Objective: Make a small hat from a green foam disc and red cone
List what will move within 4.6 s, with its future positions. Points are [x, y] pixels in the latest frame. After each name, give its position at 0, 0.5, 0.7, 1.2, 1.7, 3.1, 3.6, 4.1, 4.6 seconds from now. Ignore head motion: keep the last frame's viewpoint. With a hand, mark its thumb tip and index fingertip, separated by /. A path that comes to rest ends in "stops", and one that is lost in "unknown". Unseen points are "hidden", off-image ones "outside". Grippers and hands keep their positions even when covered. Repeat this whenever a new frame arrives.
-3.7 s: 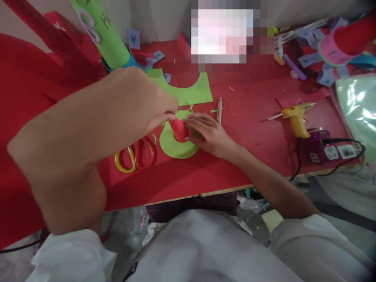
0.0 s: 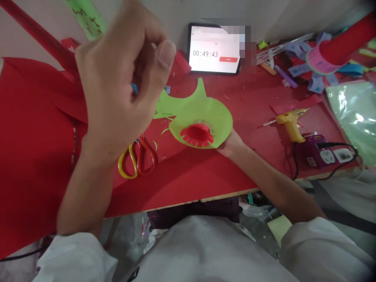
red paper cone: [197, 134] [209, 128] [210, 130] [208, 124] [189, 123] [193, 132] [192, 135] stops
green foam disc with hole: [200, 125] [209, 118] [212, 119] [213, 116] [187, 109] [194, 125] [193, 128] stops
left hand: [170, 49]/[183, 58] [211, 126]/[217, 84] [212, 124]/[220, 84] [212, 116]/[218, 83] [184, 114]/[170, 99] [191, 130]/[181, 118] [190, 130]/[183, 119] stops

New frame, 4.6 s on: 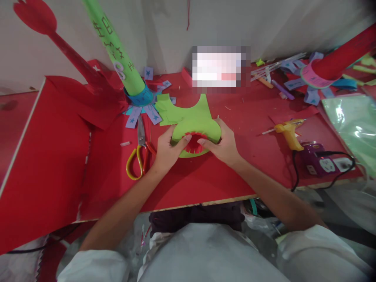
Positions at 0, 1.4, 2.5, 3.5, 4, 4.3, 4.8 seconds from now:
right hand: [195, 139]/[202, 127] [202, 135]/[200, 121] [206, 134]/[204, 123] [204, 136]/[202, 125] stops

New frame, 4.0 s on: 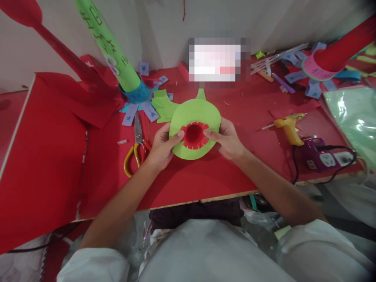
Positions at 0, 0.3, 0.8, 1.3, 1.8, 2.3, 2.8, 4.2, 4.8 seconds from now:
left hand: [185, 132]/[184, 123] [185, 133]/[184, 124] [184, 132]/[183, 123] [184, 132]/[183, 124] [184, 132]/[183, 123] [185, 132]/[182, 123] [185, 131]/[183, 123] [189, 149]/[185, 139] [189, 147]/[189, 133]
right hand: [202, 133]/[200, 123] [201, 134]/[200, 123] [201, 133]/[201, 121] [202, 132]/[201, 121] [202, 133]/[201, 122] [201, 133]/[201, 121] [201, 134]/[201, 122] [204, 132]/[200, 124] [209, 129]/[201, 122]

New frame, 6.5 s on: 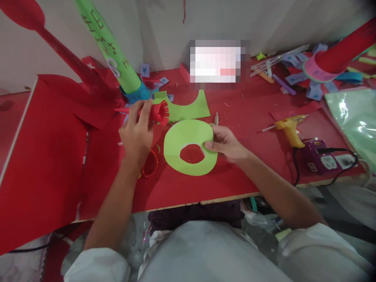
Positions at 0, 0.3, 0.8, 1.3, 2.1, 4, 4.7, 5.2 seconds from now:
red paper cone: [153, 112] [157, 126] [151, 125] stops
yellow hot glue gun: [290, 127] [290, 127] [290, 127] [290, 127] [290, 124] [204, 140] stops
left hand: [150, 119]/[153, 102] [149, 127]/[155, 107] [179, 134]/[175, 122] [166, 140]/[174, 130] [178, 152]/[185, 152] [180, 157]/[181, 142] stops
right hand: [204, 145]/[197, 139] [202, 138]/[197, 131] [195, 135]/[200, 135] [227, 143]/[224, 146] [284, 132]/[296, 133] [202, 148]/[204, 147] stops

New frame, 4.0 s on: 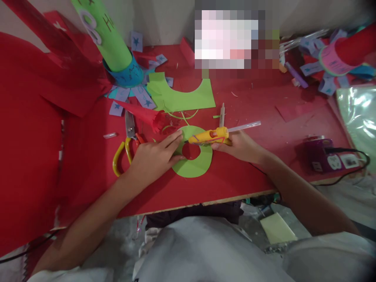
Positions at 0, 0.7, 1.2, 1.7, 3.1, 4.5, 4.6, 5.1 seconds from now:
yellow hot glue gun: [213, 137] [213, 138] [214, 136] [218, 136] [232, 143] [233, 156] stops
left hand: [180, 154]/[180, 137] [179, 154]/[180, 137] [179, 154]/[180, 137] [180, 154]/[180, 137] [182, 154]/[180, 135] [185, 159]/[180, 135] [185, 159]/[180, 135] [184, 164]/[180, 135]
right hand: [207, 145]/[206, 143] [208, 145]/[207, 143] [209, 145]/[207, 141] [212, 144]/[209, 140] [224, 150]/[222, 147] [227, 161]/[230, 162] stops

